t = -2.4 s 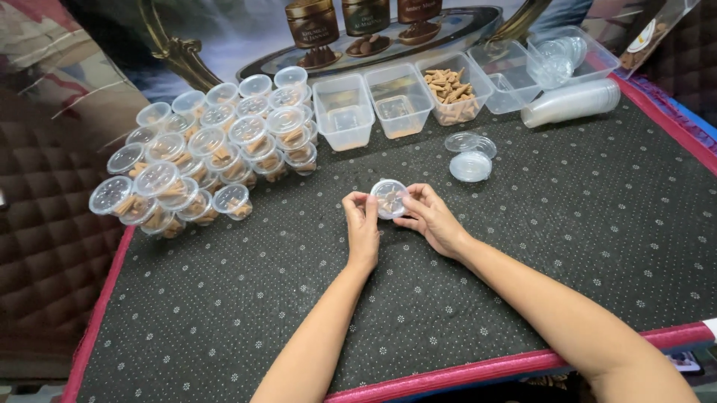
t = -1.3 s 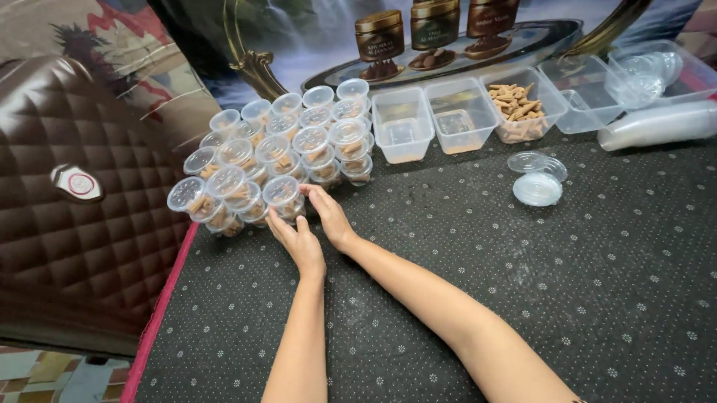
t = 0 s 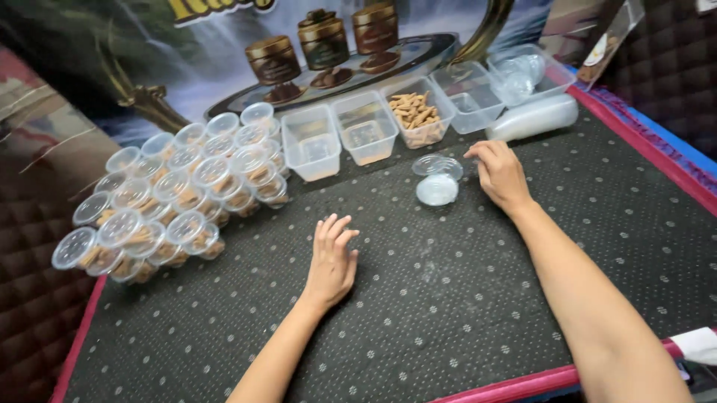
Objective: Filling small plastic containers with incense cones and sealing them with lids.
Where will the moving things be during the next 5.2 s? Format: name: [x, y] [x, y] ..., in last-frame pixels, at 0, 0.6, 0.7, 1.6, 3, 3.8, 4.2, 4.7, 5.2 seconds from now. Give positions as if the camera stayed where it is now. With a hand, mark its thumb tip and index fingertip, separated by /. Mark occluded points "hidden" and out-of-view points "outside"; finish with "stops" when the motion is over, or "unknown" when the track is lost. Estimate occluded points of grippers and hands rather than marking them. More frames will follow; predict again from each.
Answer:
small clear plastic cup: hidden hidden hidden [432, 150] [396, 168] [393, 165] [396, 162] [399, 170] [397, 163]
left hand: [355, 252]/[356, 233] [482, 158]/[485, 130] [496, 152]/[496, 123] [435, 159]/[424, 126] [415, 177]/[390, 153] [405, 180]/[381, 152] [408, 179]/[384, 147] [414, 180]/[394, 143] [408, 180]/[384, 154]
right hand: [481, 158]/[468, 156] [532, 144]/[525, 120] [532, 146]/[522, 123] [522, 142]/[515, 125] [394, 164]/[393, 163] [410, 122]/[411, 118] [410, 117]/[407, 116] [404, 175]/[405, 175] [423, 107]/[415, 108]

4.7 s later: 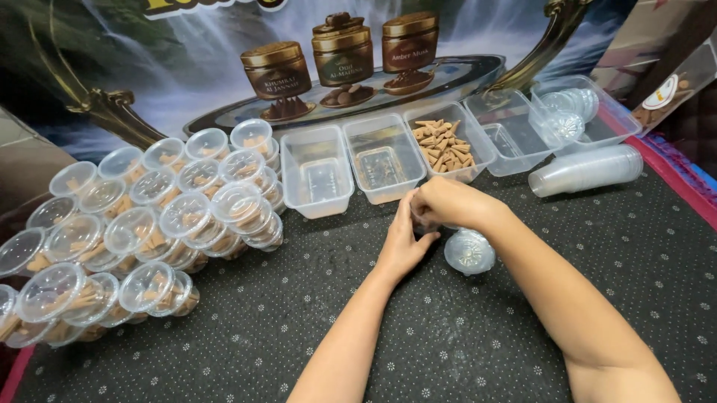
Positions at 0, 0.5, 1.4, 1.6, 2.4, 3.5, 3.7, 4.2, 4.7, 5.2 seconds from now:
small clear plastic cup: [422, 219] [419, 209] [418, 208] [418, 212] [416, 208] [415, 211] [414, 209] [405, 218] [379, 276] [383, 295]
round clear plastic lid: [454, 213] [454, 213] [454, 213] [454, 213] [454, 213] hidden hidden [459, 214] [420, 241] [384, 283]
left hand: [440, 234]/[420, 186] [431, 229]/[404, 196] [433, 229]/[406, 189] [436, 232]/[411, 189] [429, 226]/[402, 189] [433, 229]/[408, 188] [430, 228]/[405, 188] [424, 234]/[390, 202] [393, 295]/[366, 259] [406, 318]/[376, 273]
right hand: [425, 221]/[425, 220] [451, 139]/[441, 139] [424, 188]/[426, 182] [419, 216]/[420, 211] [429, 153]/[434, 147] [423, 203]/[421, 200] [425, 197]/[426, 197] [488, 222]/[462, 213] [430, 246]/[420, 216] [390, 288]/[385, 262]

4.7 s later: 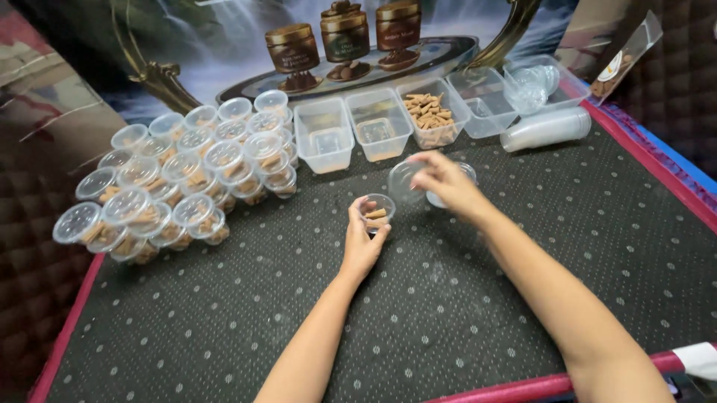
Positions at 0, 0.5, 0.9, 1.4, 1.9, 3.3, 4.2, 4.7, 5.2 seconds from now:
small clear plastic cup: [375, 213] [378, 221] [379, 221] [374, 230] [372, 231] [373, 212] [375, 219] [380, 216] [381, 217]
round clear plastic lid: [408, 181] [379, 217] [379, 216] [374, 228] [372, 229] [373, 209] [375, 216] [380, 213] [381, 214]
left hand: [387, 227]/[365, 199] [396, 239]/[372, 205] [373, 214]/[373, 202] [366, 217]/[370, 215] [364, 211]/[371, 216] [363, 216]/[348, 202] [361, 215]/[353, 202] [368, 217]/[353, 203] [371, 218]/[356, 203]
right hand: [414, 178]/[407, 157] [384, 214]/[380, 194] [383, 213]/[379, 192] [381, 210]/[375, 201] [380, 213]/[377, 202] [386, 203]/[378, 187] [387, 205]/[378, 193] [395, 200]/[387, 191] [396, 200]/[387, 195]

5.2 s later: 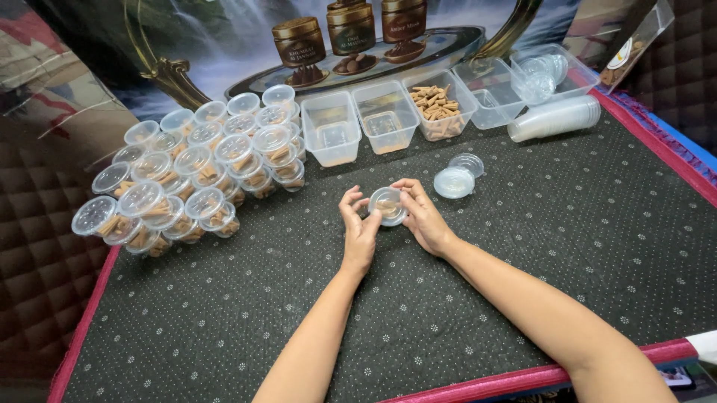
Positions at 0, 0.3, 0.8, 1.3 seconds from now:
small clear plastic cup: [388, 208] [383, 223] [384, 218] [377, 215]
round clear plastic lid: [388, 205] [383, 221] [384, 215] [377, 212]
left hand: [377, 209]/[362, 194] [362, 204]/[374, 201] stops
right hand: [403, 192]/[394, 187] [388, 204]/[382, 200] [394, 198]/[388, 196] [393, 198]/[389, 190]

